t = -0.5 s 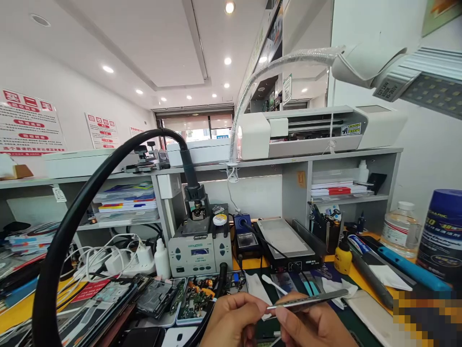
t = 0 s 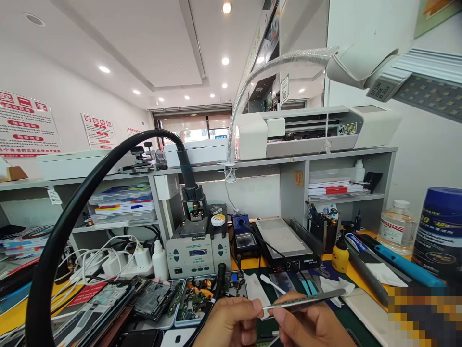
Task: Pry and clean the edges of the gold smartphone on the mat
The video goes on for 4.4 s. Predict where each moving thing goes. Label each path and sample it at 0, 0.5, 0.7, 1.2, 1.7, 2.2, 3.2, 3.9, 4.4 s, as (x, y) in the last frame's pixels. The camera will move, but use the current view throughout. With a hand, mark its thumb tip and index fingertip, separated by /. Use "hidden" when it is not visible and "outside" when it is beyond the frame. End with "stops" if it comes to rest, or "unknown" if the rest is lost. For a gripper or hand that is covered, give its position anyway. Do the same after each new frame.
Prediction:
metal tweezers: hidden hidden (302, 286) (301, 286) (304, 289) (307, 293) (301, 294) (300, 295) (305, 288)
left hand: (265, 301)/(255, 317) (254, 286)/(253, 302) (253, 284)/(254, 301) (258, 287)/(253, 311) (264, 296)/(261, 307) (267, 296)/(266, 313) (268, 299)/(263, 319) (266, 298)/(262, 316) (262, 286)/(257, 309)

